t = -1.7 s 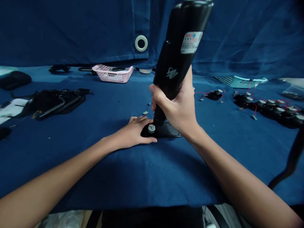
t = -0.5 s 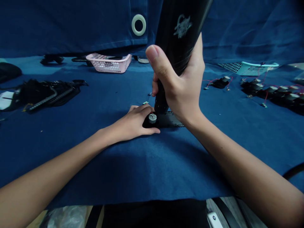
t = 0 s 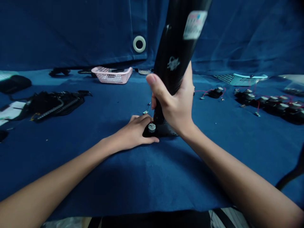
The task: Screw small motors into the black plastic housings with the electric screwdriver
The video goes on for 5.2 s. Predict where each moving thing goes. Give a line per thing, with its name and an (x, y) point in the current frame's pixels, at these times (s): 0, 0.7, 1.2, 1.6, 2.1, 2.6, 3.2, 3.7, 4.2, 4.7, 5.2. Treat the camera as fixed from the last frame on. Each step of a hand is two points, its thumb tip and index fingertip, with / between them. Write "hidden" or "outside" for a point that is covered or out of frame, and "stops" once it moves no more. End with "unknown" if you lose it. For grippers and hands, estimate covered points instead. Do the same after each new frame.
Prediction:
black electric screwdriver: (172, 63) (171, 69) (171, 68) (171, 68) (173, 69) (174, 69) stops
right hand: (148, 75)/(165, 72) (145, 78)/(162, 78) (144, 81)/(161, 80) (147, 78)/(162, 80) (148, 78)/(162, 80) (146, 79)/(163, 80) (152, 78)/(165, 80) (148, 79)/(162, 78) (148, 79)/(163, 81) (148, 80)/(162, 80) (150, 79)/(160, 79)

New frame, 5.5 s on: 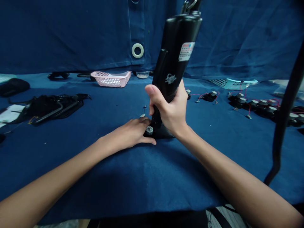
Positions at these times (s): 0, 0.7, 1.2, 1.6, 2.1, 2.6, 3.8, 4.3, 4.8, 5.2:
black electric screwdriver: (169, 77) (169, 78) (169, 79) (168, 78) (170, 78) (170, 77) (234, 44) (185, 115) stops
black housing with fitted motor: (158, 133) (158, 133) (158, 133) (157, 133) (158, 133) (161, 131) (160, 132) (157, 129) (150, 118) (154, 119)
left hand: (157, 143)/(154, 127) (156, 142)/(153, 127) (154, 145)/(154, 124) (155, 142)/(153, 125) (155, 143)/(153, 126) (155, 143)/(154, 127) (155, 143)/(156, 124) (147, 134)/(152, 117) (140, 122)/(148, 97) (147, 126)/(146, 102)
right hand: (147, 87)/(156, 86) (145, 89)/(157, 88) (146, 89)/(157, 87) (145, 89)/(156, 87) (147, 89)/(154, 88) (148, 96)/(151, 90) (188, 82)/(184, 90) (179, 113)/(182, 127) (167, 122)/(174, 106) (156, 137)/(156, 115)

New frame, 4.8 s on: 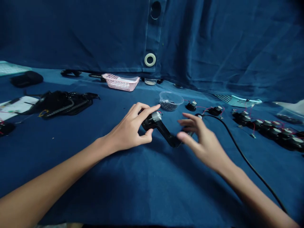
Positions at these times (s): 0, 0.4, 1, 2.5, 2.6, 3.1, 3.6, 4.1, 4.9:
black housing with fitted motor: (161, 127) (164, 128) (167, 130) (166, 133) (166, 133) (164, 129) (160, 132) (161, 131) (168, 135)
left hand: (150, 129)/(161, 106) (157, 134)/(160, 111) (157, 133)/(165, 106) (164, 139)/(165, 107) (163, 138)/(165, 107) (154, 128)/(158, 106) (150, 128)/(150, 105) (152, 128)/(152, 106) (157, 134)/(166, 113)
right hand: (176, 132)/(182, 117) (165, 146)/(166, 123) (163, 151)/(170, 125) (161, 156)/(166, 128) (161, 157)/(166, 128) (160, 150)/(166, 124) (168, 138)/(165, 121) (169, 137)/(166, 122) (169, 139)/(164, 130)

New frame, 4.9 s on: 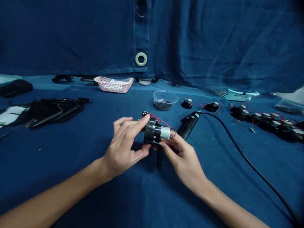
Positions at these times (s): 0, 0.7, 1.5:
left hand: (147, 138)/(151, 117) (146, 136)/(145, 111) (150, 139)/(151, 117)
right hand: (160, 142)/(156, 133) (163, 143)/(160, 127) (158, 141)/(152, 144)

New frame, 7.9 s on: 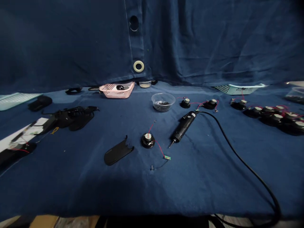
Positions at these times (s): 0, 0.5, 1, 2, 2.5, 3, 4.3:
black plastic housing shell: (118, 151) (121, 150) (132, 134) (138, 145) (138, 144) stops

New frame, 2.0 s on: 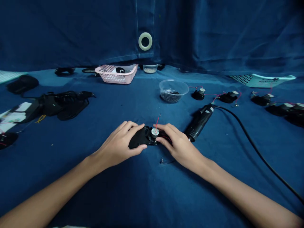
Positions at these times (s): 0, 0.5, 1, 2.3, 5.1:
left hand: (144, 145)/(145, 126) (147, 145)/(146, 124) (144, 144)/(146, 137) stops

